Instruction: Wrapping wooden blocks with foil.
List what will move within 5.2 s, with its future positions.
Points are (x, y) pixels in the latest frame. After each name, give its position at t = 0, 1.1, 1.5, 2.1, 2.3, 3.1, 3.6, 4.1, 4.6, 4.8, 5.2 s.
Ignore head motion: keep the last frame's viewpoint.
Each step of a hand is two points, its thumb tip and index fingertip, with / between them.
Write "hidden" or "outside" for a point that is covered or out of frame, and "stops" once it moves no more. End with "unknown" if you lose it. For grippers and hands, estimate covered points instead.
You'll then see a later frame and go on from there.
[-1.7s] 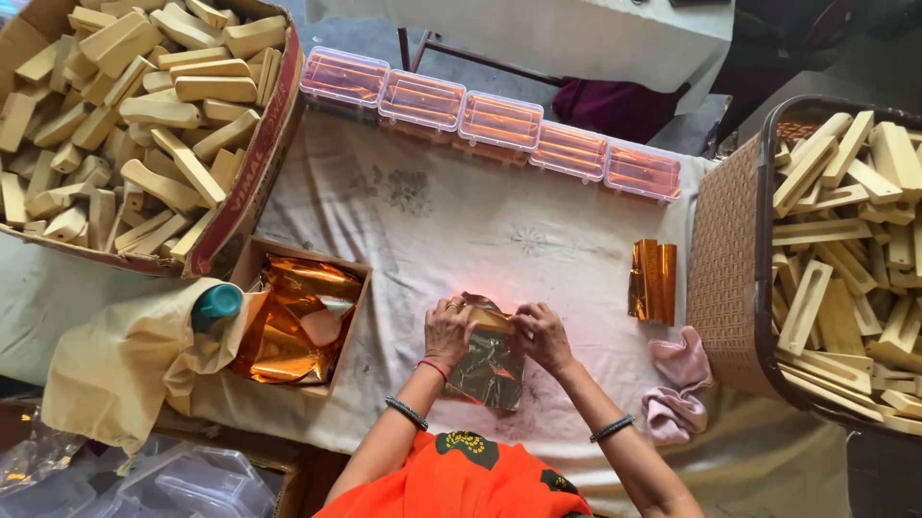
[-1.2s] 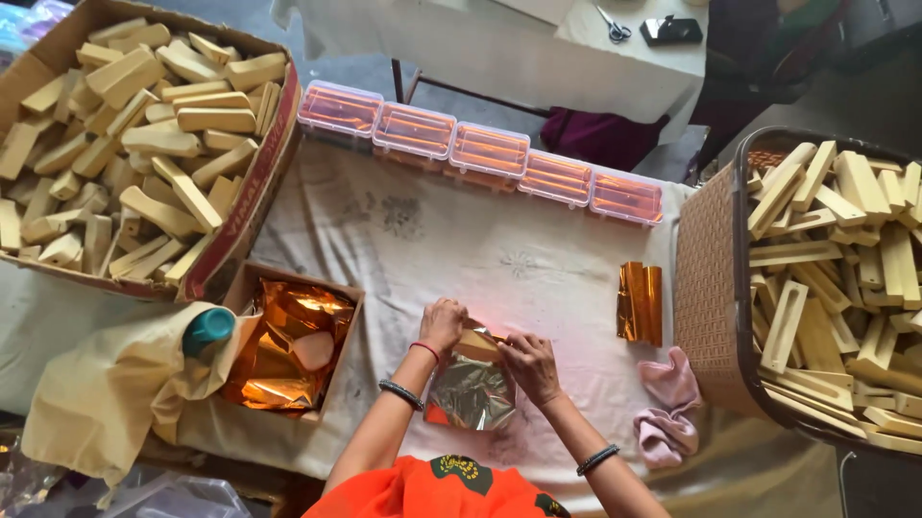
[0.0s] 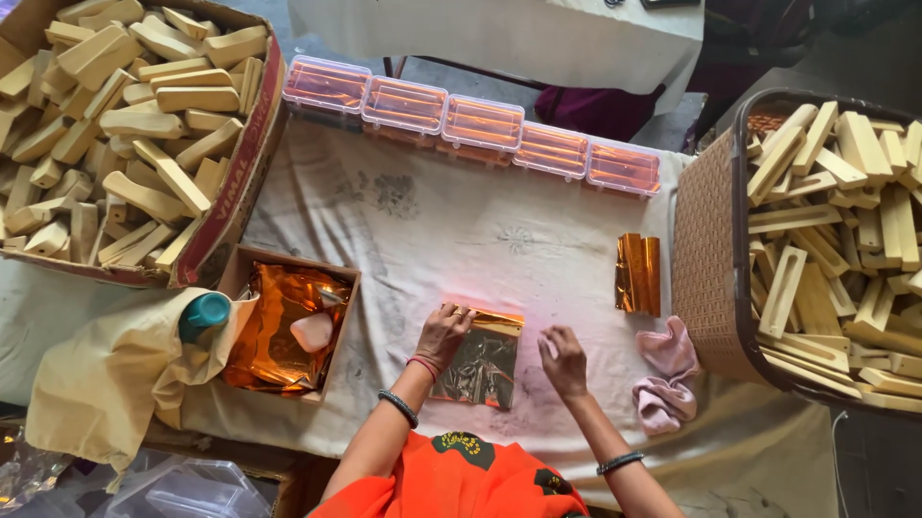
orange foil sheet wrapper: (480, 357) (480, 357) (480, 360) (479, 361) (476, 360) (486, 349) (488, 346) (487, 324) (486, 326) (492, 327) (495, 328)
left hand: (464, 324)/(471, 312) (462, 330)/(466, 324) (465, 330)/(469, 321) (468, 326)/(471, 314) (462, 325)/(467, 317) (468, 330)/(470, 324) (475, 348)/(473, 338) (496, 388)/(494, 362) (498, 364)/(492, 349) (482, 311)/(487, 312) (471, 289)/(473, 299)
right hand: (538, 340)/(541, 330) (523, 317)/(526, 311) (490, 318)/(494, 310) (488, 321)/(494, 310) (487, 320)/(492, 312) (491, 323)/(486, 312) (492, 331)/(487, 312) (505, 313)/(509, 298) (508, 318)/(510, 299) stops

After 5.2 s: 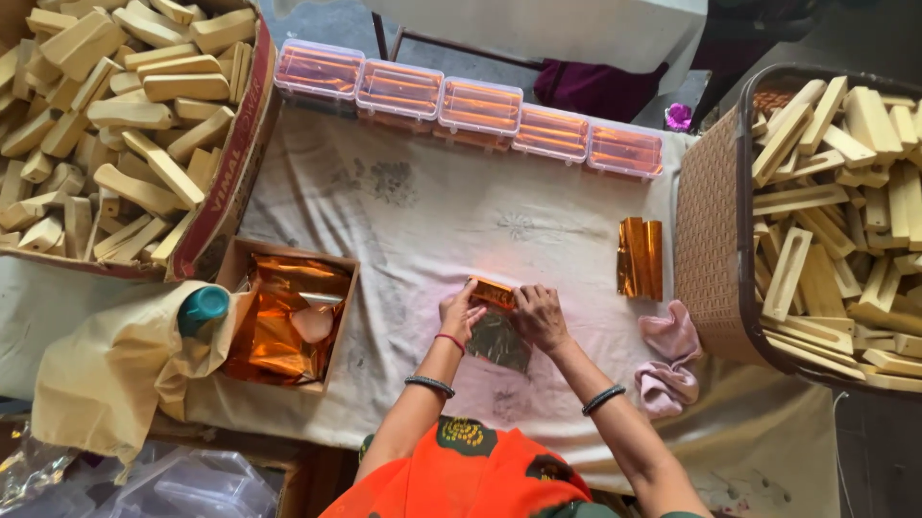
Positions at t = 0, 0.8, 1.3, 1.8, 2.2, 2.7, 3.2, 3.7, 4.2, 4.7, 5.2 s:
orange foil sheet wrapper: (497, 322) (498, 324) (494, 324) (490, 321) (493, 325) (499, 323) (496, 330) (498, 340) (494, 338) (491, 343) (488, 351)
left hand: (473, 283)/(474, 292) (480, 284)/(473, 289) (481, 289)/(475, 292) (478, 290)/(456, 288) (485, 306)/(486, 294) (483, 313)/(484, 302) (478, 324)/(481, 309) (480, 333)/(479, 319) (474, 338)/(478, 326) (477, 343)/(475, 329) (478, 351)/(469, 338)
right hand: (508, 317)/(514, 293) (509, 315)/(513, 291) (509, 318)/(512, 297) (510, 320)/(512, 302) (508, 321)/(511, 304) (512, 317)/(515, 306) (507, 340)/(514, 323) (511, 350)/(515, 330) (504, 349)/(510, 333) (506, 354)/(504, 335) (506, 363)/(508, 347)

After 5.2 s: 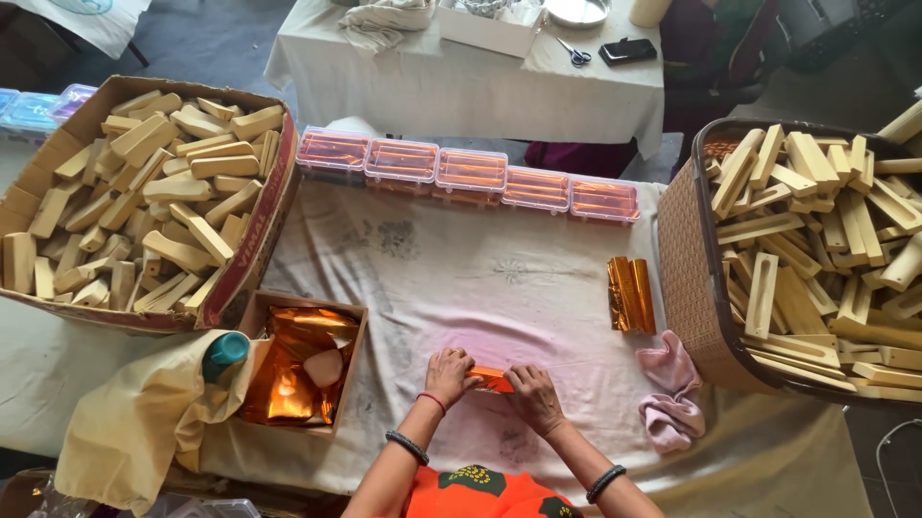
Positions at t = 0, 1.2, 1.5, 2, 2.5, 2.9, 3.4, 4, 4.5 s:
orange foil sheet wrapper: (490, 380) (506, 374) (545, 357) (557, 341) (574, 328) (585, 311) (576, 315) (580, 292) (592, 287)
left hand: (481, 381)/(471, 369) (473, 391)/(452, 373) (479, 414)/(475, 417) (478, 407)/(475, 419) (501, 386)/(499, 394) (550, 297)/(569, 313) (544, 273)/(557, 279) (587, 277)/(572, 262) (595, 271)/(572, 254)
right hand: (507, 389)/(507, 372) (522, 401)/(526, 376) (552, 376)/(552, 364) (562, 354)/(560, 350) (577, 340)/(576, 337) (596, 325)/(588, 319) (591, 323)/(581, 319) (582, 306)/(588, 300) (586, 302)/(608, 293)

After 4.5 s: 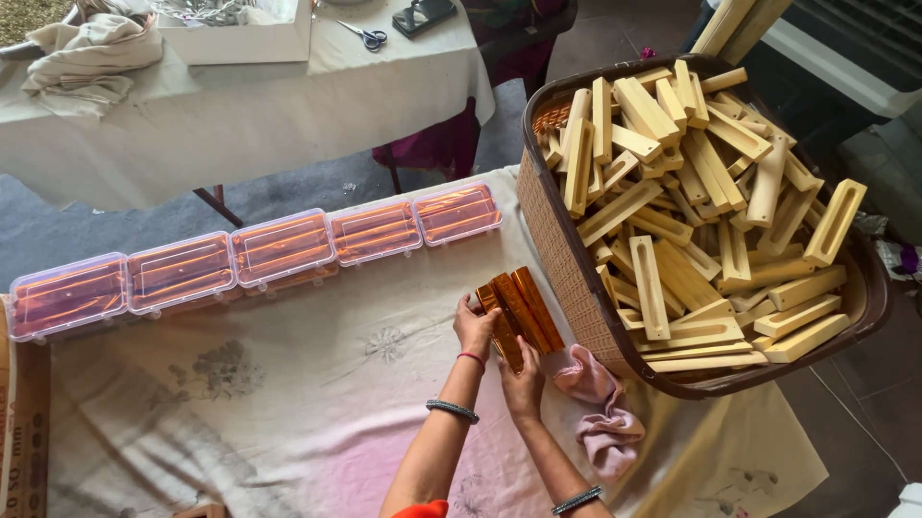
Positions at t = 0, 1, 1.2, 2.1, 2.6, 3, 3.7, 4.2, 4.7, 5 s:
orange foil sheet wrapper: (501, 328) (504, 348) stops
slotted wooden block: (617, 213) (617, 213) (617, 213) (617, 213) (617, 213) (613, 230) (685, 242) (448, 452) (390, 488) (397, 492)
left hand: (498, 308)/(468, 291) (483, 338)/(469, 323) (461, 413)/(458, 402) (436, 507)/outside (435, 509)/outside (436, 511)/outside (440, 511)/outside (427, 496)/(451, 478) (373, 502)/(402, 492) (378, 507)/(408, 499)
right hand: (500, 357)/(520, 336) (515, 383)/(528, 372) (519, 420)/(529, 405) (581, 450)/(576, 437) (666, 309)/(668, 300) (630, 251)/(617, 219) (689, 267)/(701, 277) (460, 479)/(459, 448) (619, 444)/(615, 429) (701, 326)/(701, 317)

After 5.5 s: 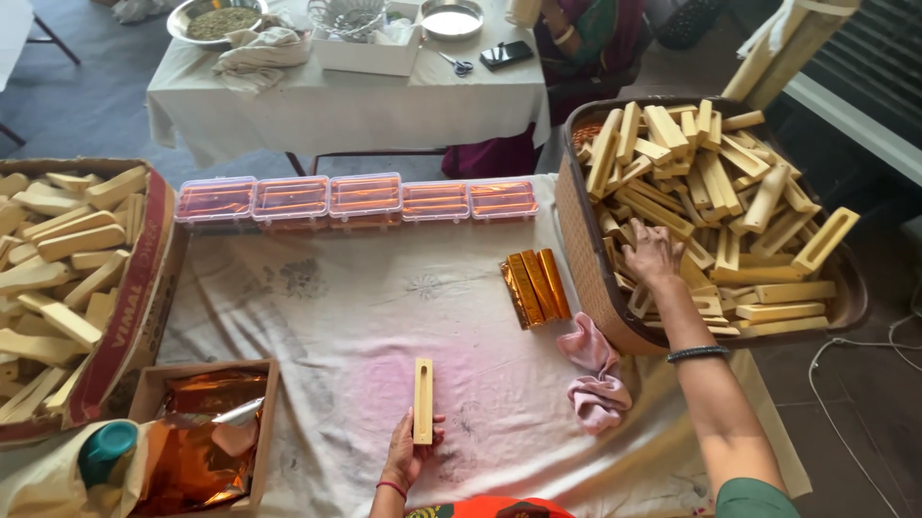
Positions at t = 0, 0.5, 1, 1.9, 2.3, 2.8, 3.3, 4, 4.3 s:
slotted wooden block: hidden (686, 246) (495, 334) (478, 387) stops
pink cloth: (595, 374) (595, 374) (595, 374) (592, 359) (547, 366) (478, 360) (474, 360) (478, 395) (480, 393)
right hand: (625, 253)/(634, 222) (696, 233)/(726, 211) (504, 345)/(520, 348) (579, 397)/(587, 382) (520, 385)/(522, 372) (421, 392)/(422, 381) (426, 394)/(425, 385) (493, 357)/(507, 337) (496, 329)/(495, 324)

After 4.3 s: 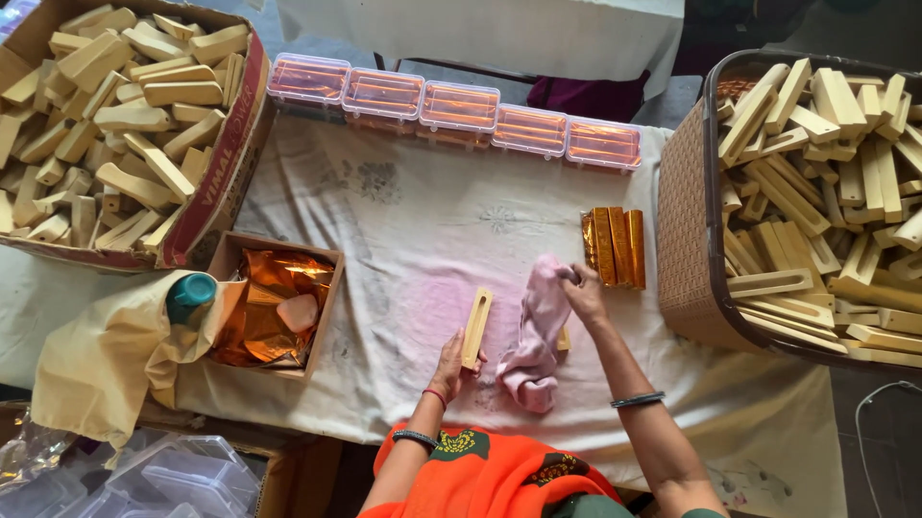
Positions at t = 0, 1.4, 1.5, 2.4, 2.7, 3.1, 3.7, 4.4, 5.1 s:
pink cloth: (536, 335) (496, 289) (505, 281) (476, 294) (475, 292) (503, 263) (480, 275) (499, 266) (498, 269)
right hand: (561, 280)/(560, 275) (585, 236)/(584, 223) (599, 229)/(599, 216) (518, 279)/(530, 258) (526, 278)/(529, 268) (551, 238)/(554, 235) (504, 269)/(521, 250) (487, 282)/(492, 262) (503, 279)/(496, 263)

